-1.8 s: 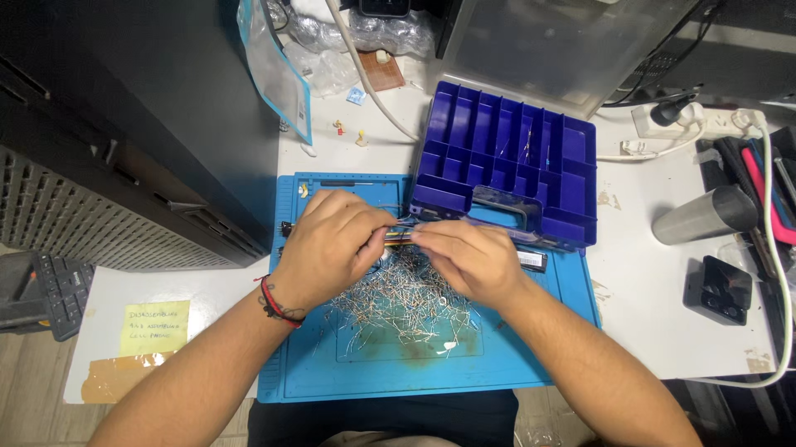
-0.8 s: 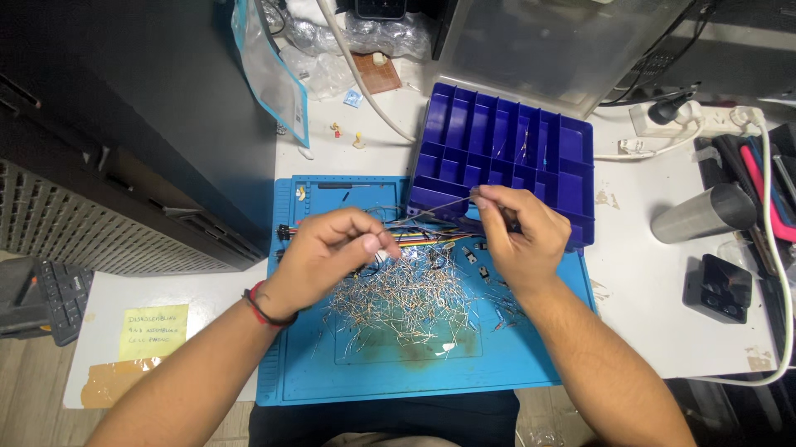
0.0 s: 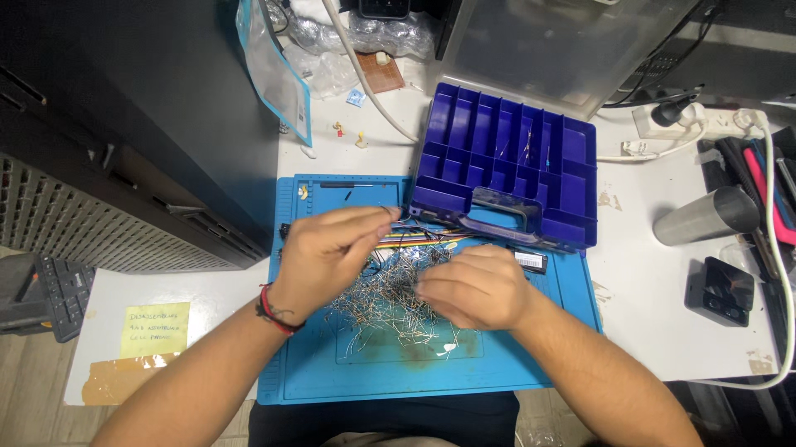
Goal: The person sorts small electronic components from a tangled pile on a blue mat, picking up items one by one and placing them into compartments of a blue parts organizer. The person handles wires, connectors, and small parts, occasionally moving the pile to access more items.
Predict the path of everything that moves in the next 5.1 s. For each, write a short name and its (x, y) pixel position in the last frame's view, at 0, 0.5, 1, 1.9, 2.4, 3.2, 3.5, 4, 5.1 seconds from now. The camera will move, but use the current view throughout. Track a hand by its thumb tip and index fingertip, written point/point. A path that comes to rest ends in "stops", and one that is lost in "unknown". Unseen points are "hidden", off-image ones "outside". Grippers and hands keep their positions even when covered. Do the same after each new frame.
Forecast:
thin bendable metal wire: (408, 251) (438, 244) (415, 244) (414, 253) stops
left hand: (381, 225)/(400, 218) (412, 274)/(434, 275) (397, 246)/(419, 237) (408, 266)/(423, 256) (405, 260)/(418, 255) (406, 257)/(420, 255) (407, 256)/(415, 253) (407, 255)/(415, 252) (406, 256)/(407, 258)
right hand: (419, 294)/(415, 293) (454, 219)/(452, 218) (414, 260)/(412, 258) (417, 258)/(415, 255) (422, 255)/(420, 255) (425, 242)/(415, 244) (419, 260)/(426, 239) (417, 266)/(424, 257) (423, 252)/(420, 248)

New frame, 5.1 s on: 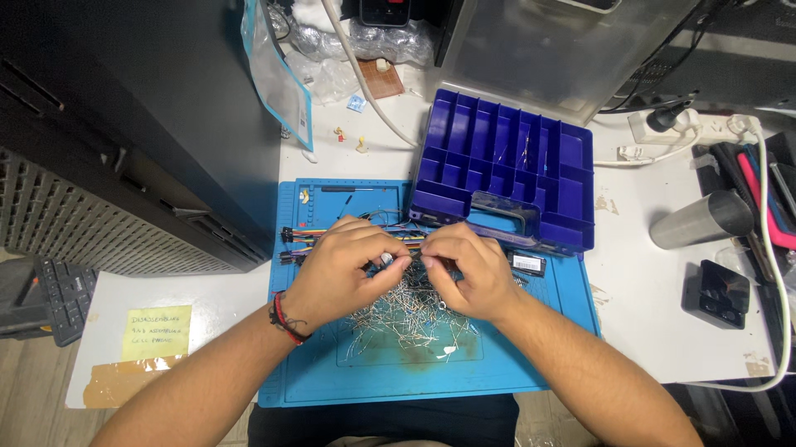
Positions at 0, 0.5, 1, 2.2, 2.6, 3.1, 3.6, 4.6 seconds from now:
thin bendable metal wire: (415, 253) (410, 251) (411, 250) (417, 254) (416, 255) (413, 253) (409, 250) (438, 164)
left hand: (406, 259)/(407, 260) (402, 253)/(410, 244) (404, 255)/(413, 239) (408, 262)/(416, 255) (408, 261)/(413, 258) (404, 257)/(413, 252) (401, 247)/(414, 239) (427, 161)/(423, 163)
right hand: (423, 254)/(420, 250) (412, 255)/(411, 243) (416, 255)/(415, 241) (425, 252)/(419, 254) (421, 256)/(418, 254) (426, 253)/(415, 254) (413, 255)/(412, 245) (419, 276)/(417, 274)

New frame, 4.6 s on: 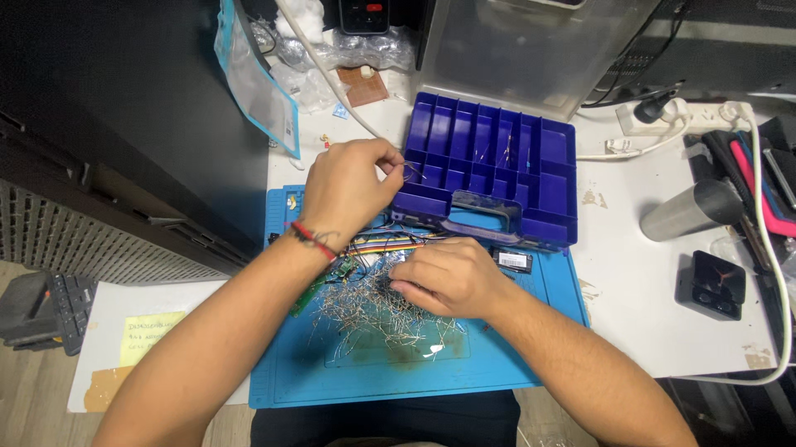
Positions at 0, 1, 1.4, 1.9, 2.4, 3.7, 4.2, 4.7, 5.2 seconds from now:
thin bendable metal wire: (409, 169) (470, 162) (437, 168) (436, 180) hidden (420, 176) stops
left hand: (400, 167)/(396, 169) (458, 157)/(470, 152) (425, 159)/(436, 157) (423, 167)/(432, 169) (428, 180)/(429, 182) (321, 251)/(315, 257) (324, 281)/(323, 267) (318, 271)/(335, 266) (329, 273)/(348, 281)
right hand: (393, 279)/(392, 278) (394, 287)/(390, 284) (393, 285)/(391, 284) (393, 286)/(390, 282) (393, 286)/(390, 283) (385, 269)/(383, 263) (377, 282)/(377, 276) (372, 283)/(369, 275) (373, 282)/(366, 270)

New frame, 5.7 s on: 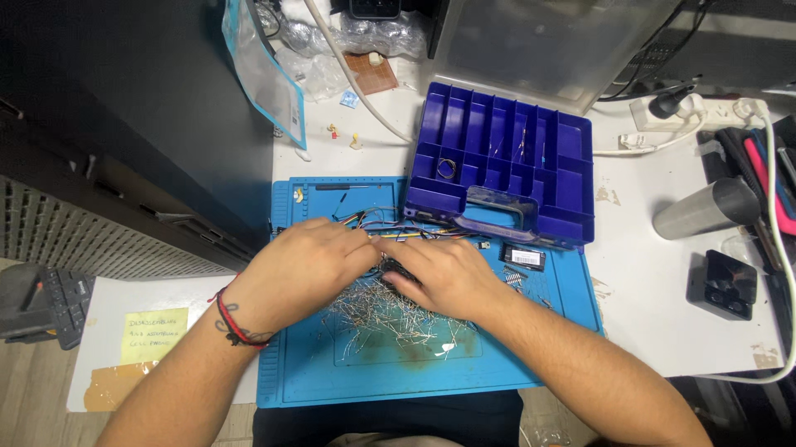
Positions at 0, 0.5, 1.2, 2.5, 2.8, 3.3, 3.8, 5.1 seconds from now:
sensor module with white dome: (392, 266) (404, 251) (413, 258) (409, 242) (410, 243) (411, 243) (409, 246) (402, 251)
left hand: (353, 254)/(369, 257) (389, 269)/(394, 263) (381, 255)/(399, 241) (395, 252)/(401, 248) (394, 251)/(398, 253) (403, 254)/(399, 245) (406, 263)/(409, 226) (395, 261)/(417, 231)
right hand: (386, 274)/(377, 246) (399, 261)/(390, 228) (396, 264)/(391, 219) (414, 258)/(412, 222) (408, 266)/(417, 226) (412, 257)/(413, 228) (415, 261)/(427, 237) (416, 246)/(414, 237)

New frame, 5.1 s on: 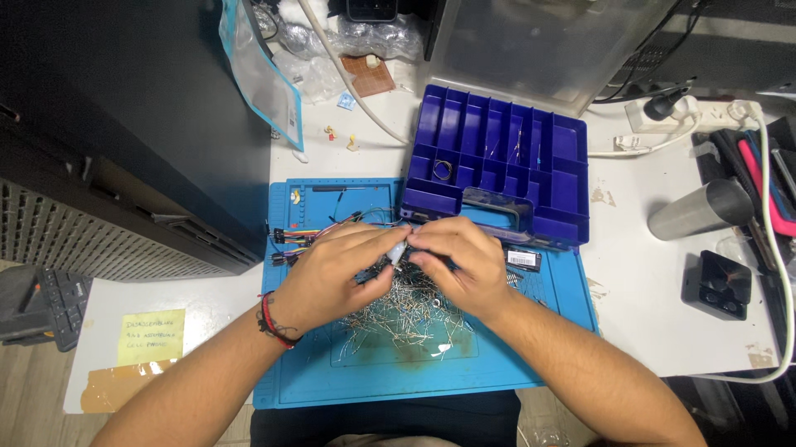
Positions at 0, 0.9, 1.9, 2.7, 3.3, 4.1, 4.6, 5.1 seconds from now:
sensor module with white dome: (398, 252) (395, 252) (395, 254) (389, 253) (392, 255) (397, 261) (397, 253) (430, 214)
left hand: (391, 262)/(412, 232) (390, 262)/(407, 233) (391, 260)/(409, 234) (387, 256)/(392, 233) (391, 260)/(400, 237) (395, 269)/(408, 242) (391, 261)/(398, 236) (382, 248)/(392, 218)
right hand: (412, 247)/(410, 238) (408, 266)/(410, 240) (399, 261)/(404, 240) (399, 260)/(403, 260) (413, 252)/(413, 248) (416, 247)/(410, 249) (398, 268)/(406, 236) (426, 227)/(435, 200)

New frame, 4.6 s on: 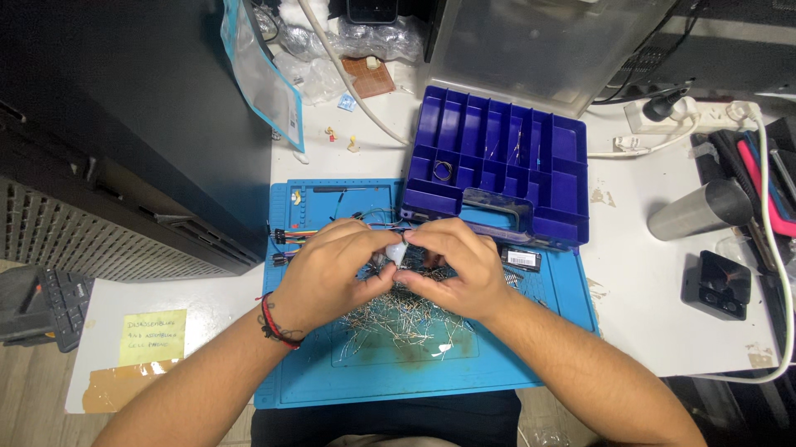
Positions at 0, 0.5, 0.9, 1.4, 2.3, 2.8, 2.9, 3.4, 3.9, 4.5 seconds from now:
sensor module with white dome: (398, 253) (431, 215) (425, 164) (420, 167) stops
left hand: (392, 262)/(399, 237) (382, 249)/(393, 219) (368, 225)/(370, 208) (366, 243)/(378, 235) (351, 219)/(366, 212) (393, 269)/(390, 251) (392, 266)/(390, 254) (392, 256)/(396, 249) (395, 257)/(395, 253) (401, 266)/(399, 261)
right hand: (398, 269)/(406, 237) (426, 228)/(435, 201) (429, 175)/(433, 150) (426, 185)/(431, 142) (385, 295)/(393, 290) (398, 269)/(399, 265) (405, 259)/(405, 259) (408, 255)/(412, 253) (405, 257)/(404, 257) (404, 263)/(407, 264)

